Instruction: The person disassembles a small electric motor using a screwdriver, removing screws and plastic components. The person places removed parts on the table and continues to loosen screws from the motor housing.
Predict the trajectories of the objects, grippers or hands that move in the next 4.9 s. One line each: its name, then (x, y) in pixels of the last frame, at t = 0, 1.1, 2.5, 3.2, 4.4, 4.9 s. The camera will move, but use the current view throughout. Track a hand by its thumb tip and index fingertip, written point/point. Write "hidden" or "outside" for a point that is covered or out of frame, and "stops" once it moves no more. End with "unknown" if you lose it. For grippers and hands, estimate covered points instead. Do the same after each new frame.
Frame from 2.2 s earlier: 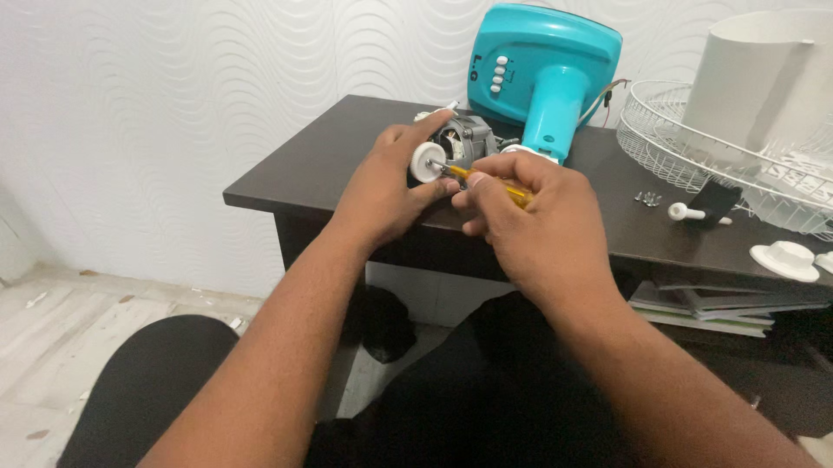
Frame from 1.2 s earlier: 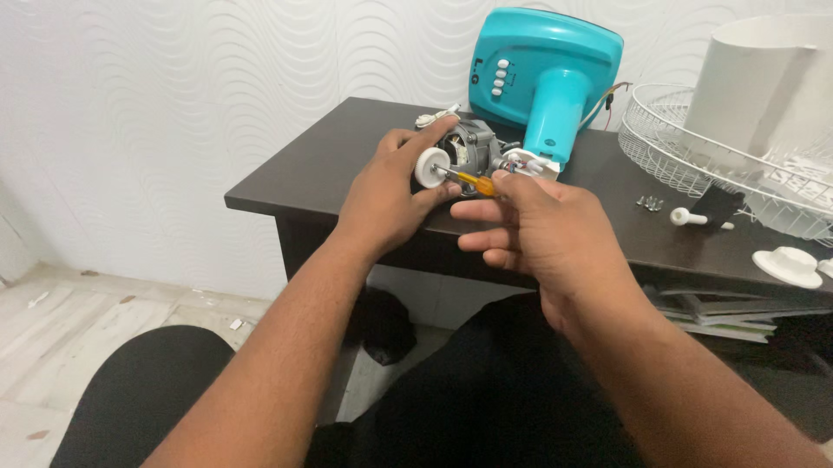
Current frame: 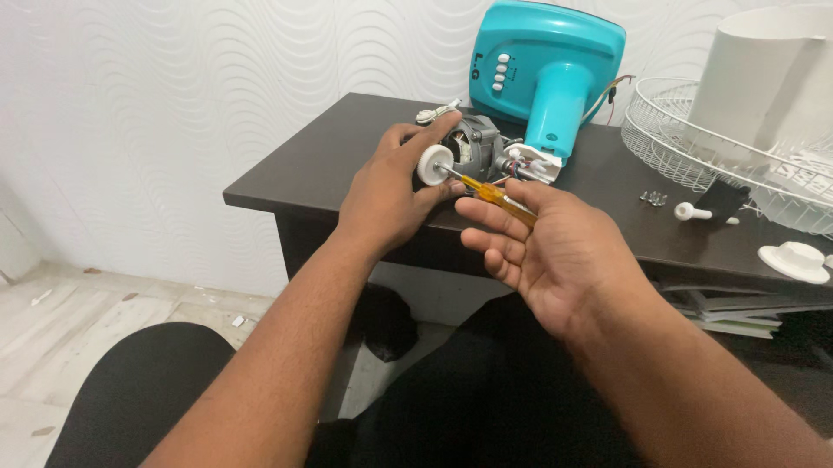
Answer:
yellow-handled screwdriver: (488, 192) (493, 198) (497, 186) (487, 178) stops
left hand: (461, 191)/(457, 114) (467, 190)/(461, 115) (465, 192)/(457, 107) (467, 189)/(453, 105) (463, 193)/(449, 140) (462, 196)/(448, 143)
right hand: (516, 183)/(491, 191) (525, 188)/(503, 195) (468, 165)/(484, 171) (483, 165)/(492, 179) (474, 172)/(478, 157) (474, 178)/(470, 164)

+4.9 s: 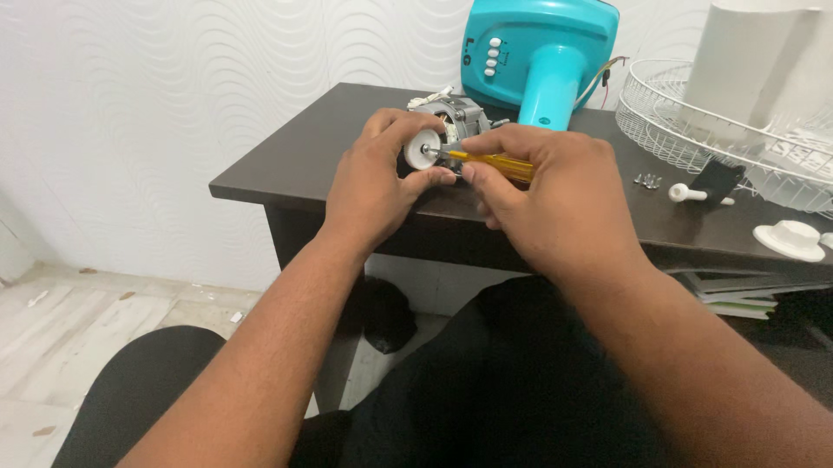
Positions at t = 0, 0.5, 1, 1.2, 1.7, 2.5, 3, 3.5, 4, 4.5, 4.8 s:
yellow-handled screwdriver: (484, 161) (484, 156) (483, 155) (479, 156) (504, 147) (445, 135) (442, 140) (438, 145) (441, 146) (434, 148) (451, 138)
left hand: (454, 181)/(439, 128) (453, 178)/(438, 127) (455, 180)/(441, 128) (455, 179)/(439, 127) (456, 178)/(440, 126) (430, 171)/(425, 134) (426, 171)/(435, 120) (426, 170)/(425, 131) (424, 173)/(439, 120) (430, 174)/(440, 119) (441, 171)/(438, 123)
right hand: (464, 160)/(460, 147) (456, 137)/(462, 121) (462, 141)/(472, 128) (475, 152)/(480, 149) (491, 141)/(502, 129) (426, 148)/(448, 140) (421, 149)/(444, 143) (426, 153)/(444, 140) (427, 155)/(447, 144) (431, 158)/(451, 147) (445, 149)/(463, 135)

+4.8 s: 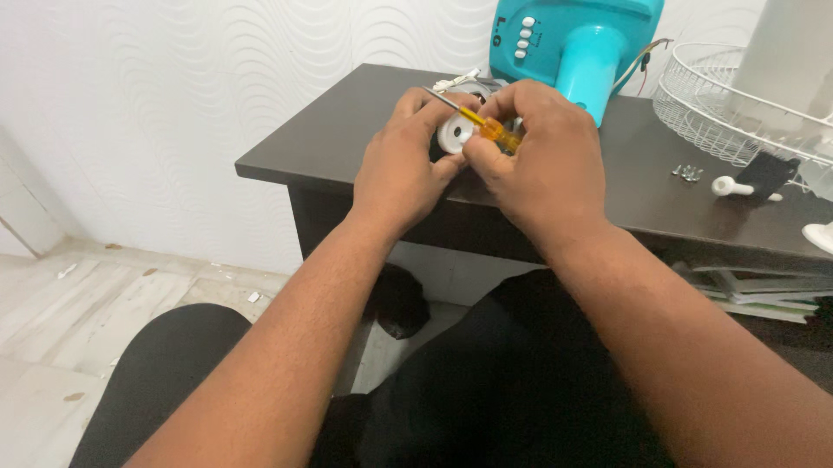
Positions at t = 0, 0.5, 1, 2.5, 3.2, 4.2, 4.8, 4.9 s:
yellow-handled screwdriver: (483, 124) (550, 148) (542, 160) (381, 129) (390, 134) stops
small electric motor with white disc: (472, 109) (484, 112) (486, 121) (488, 129) stops
left hand: (468, 159)/(468, 109) (482, 173)/(479, 100) (504, 167)/(506, 113) (371, 75)/(392, 102) (384, 81)/(401, 115) stops
right hand: (476, 136)/(495, 121) (531, 167)/(550, 161) (524, 173)/(540, 160) (600, 193)/(613, 180) (583, 185)/(594, 196) (607, 171)/(634, 186) stops

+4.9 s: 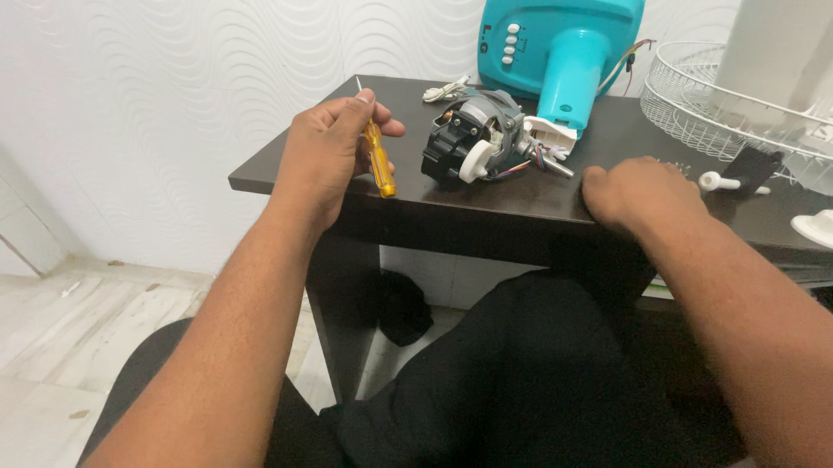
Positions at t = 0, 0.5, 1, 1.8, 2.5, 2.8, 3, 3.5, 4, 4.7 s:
yellow-handled screwdriver: (376, 143) (374, 126) (502, 124) (496, 178) (497, 181) (495, 186) (495, 187) (495, 187) (499, 185) (484, 167)
left hand: (370, 92)/(387, 122) (378, 66)/(393, 100) (505, 85)/(502, 103) (447, 115)/(460, 110) stops
right hand: (599, 171)/(629, 182) (581, 191)/(606, 189) (509, 161)/(487, 169) (518, 175)/(514, 235) (524, 168)/(494, 198) (525, 182)/(474, 187) (525, 189)/(474, 189) (525, 189)/(475, 185) (526, 194)/(482, 185) (496, 170)/(489, 189)

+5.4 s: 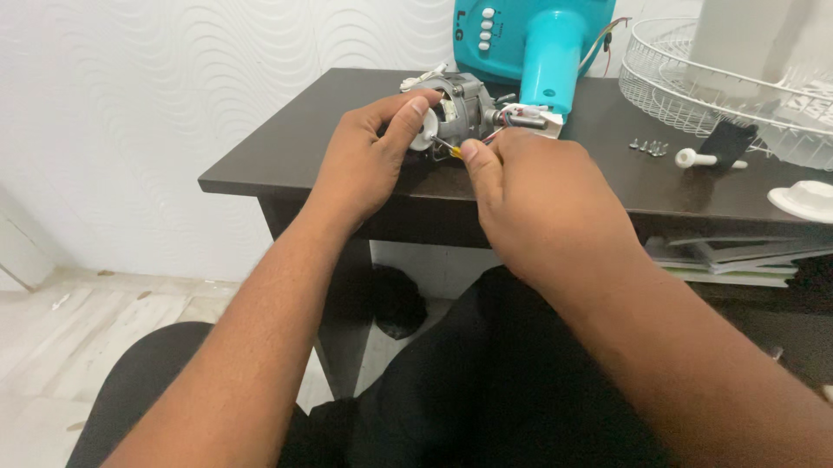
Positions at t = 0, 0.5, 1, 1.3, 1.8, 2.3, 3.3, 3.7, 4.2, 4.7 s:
yellow-handled screwdriver: (458, 153) (472, 140) (479, 140) (498, 156) (502, 149) (486, 163) (498, 161) (493, 156) (494, 148) (492, 149)
small electric motor with white disc: (449, 110) (449, 107) (447, 104) (451, 105) (446, 106) (444, 106) (444, 107) (445, 103) (436, 100) (435, 104)
left hand: (424, 102)/(437, 101) (424, 101)/(437, 98) (429, 102)/(441, 94) (435, 122)/(446, 109) (434, 121)/(445, 109) (439, 119)/(437, 113) (426, 166)/(441, 114) (429, 154)/(438, 104) stops
right hand: (469, 149)/(488, 164) (466, 131)/(491, 140) (489, 123)/(494, 159) (480, 155)/(489, 149) (491, 154)/(490, 146) (493, 155)/(493, 164) (491, 177)/(496, 166) (499, 159)/(501, 160) (500, 149)/(505, 165) (501, 152)/(504, 157)

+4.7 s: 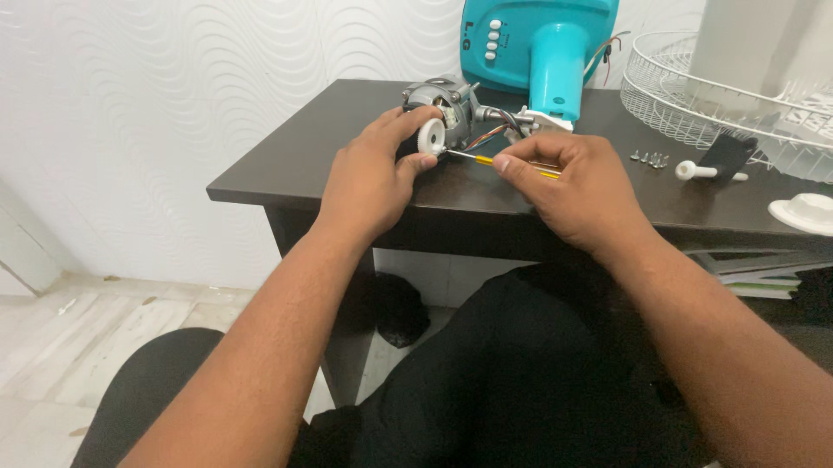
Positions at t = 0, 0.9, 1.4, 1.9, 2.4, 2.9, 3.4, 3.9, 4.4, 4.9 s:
right hand: (503, 164)/(506, 169) (500, 157)/(507, 161) (500, 155)/(503, 163) (500, 157)/(508, 171) (504, 164)/(509, 163) (505, 160)/(507, 150) (506, 162)/(499, 159) (500, 161)/(504, 162) (495, 175)/(499, 155) (493, 186)/(494, 160)

